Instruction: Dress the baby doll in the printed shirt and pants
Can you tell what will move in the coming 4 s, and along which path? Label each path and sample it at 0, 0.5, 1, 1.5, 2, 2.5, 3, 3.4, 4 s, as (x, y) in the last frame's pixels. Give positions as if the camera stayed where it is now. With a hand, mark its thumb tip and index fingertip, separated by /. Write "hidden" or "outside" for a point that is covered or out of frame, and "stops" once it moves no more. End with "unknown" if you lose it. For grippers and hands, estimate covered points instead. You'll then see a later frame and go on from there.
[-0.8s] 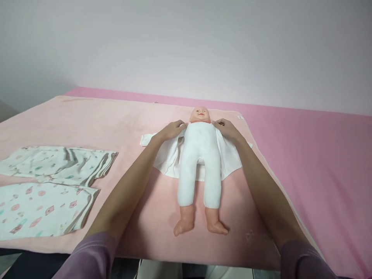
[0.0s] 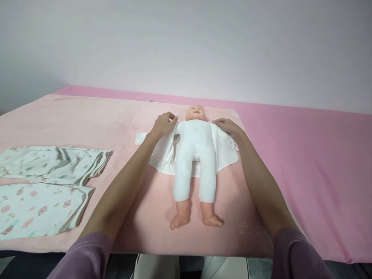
left hand: (176, 117)/(175, 119) (209, 133)/(210, 129) (212, 127)/(209, 123) (212, 126)/(208, 124) (209, 123)/(214, 124) (210, 126)/(209, 127) (210, 123)/(212, 126) (217, 121)/(219, 117) (86, 210)/(68, 202)
right hand: (212, 123)/(214, 124) (228, 131)/(228, 126) (232, 158)/(240, 162) (236, 162)/(244, 164) (239, 164)/(242, 165) (238, 163)/(242, 165) (240, 161)/(252, 168) (245, 154)/(252, 164) (231, 270)/outside

